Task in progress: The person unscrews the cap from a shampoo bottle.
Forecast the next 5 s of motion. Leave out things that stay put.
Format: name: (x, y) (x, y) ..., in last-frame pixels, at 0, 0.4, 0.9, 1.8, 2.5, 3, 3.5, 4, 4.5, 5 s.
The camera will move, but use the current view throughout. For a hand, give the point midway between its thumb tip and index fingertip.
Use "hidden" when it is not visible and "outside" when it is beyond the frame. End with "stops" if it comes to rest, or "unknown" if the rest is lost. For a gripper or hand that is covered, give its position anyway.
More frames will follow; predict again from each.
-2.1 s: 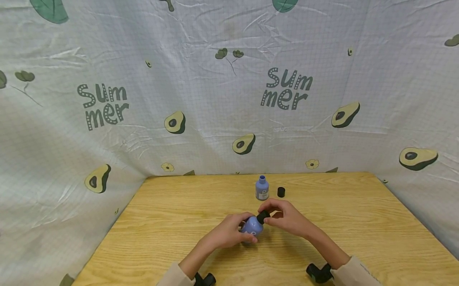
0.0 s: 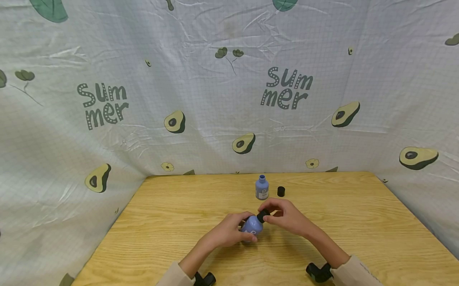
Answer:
black bottle cap: (263, 215) (263, 215) (263, 215) (262, 216) (262, 216) (262, 216) (262, 216) (262, 217) (263, 216) (269, 209)

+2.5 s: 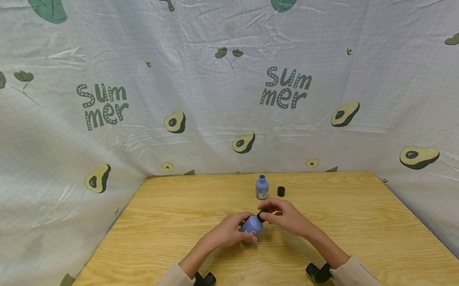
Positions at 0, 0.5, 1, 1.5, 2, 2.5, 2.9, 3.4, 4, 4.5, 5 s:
purple shampoo bottle: (252, 228) (252, 228) (252, 228) (252, 228) (251, 228) (249, 226) (235, 207) (221, 190) stops
black bottle cap: (263, 215) (262, 215) (263, 216) (262, 216) (263, 215) (269, 208) (267, 213) (264, 219) (256, 210) (240, 194) (236, 192)
left hand: (255, 229) (255, 229) (255, 229) (255, 229) (254, 228) (251, 224) (236, 203) (221, 186) stops
right hand: (257, 211) (257, 212) (257, 213) (257, 212) (258, 215) (264, 207) (261, 213) (258, 217) (250, 208) (234, 194) (232, 190)

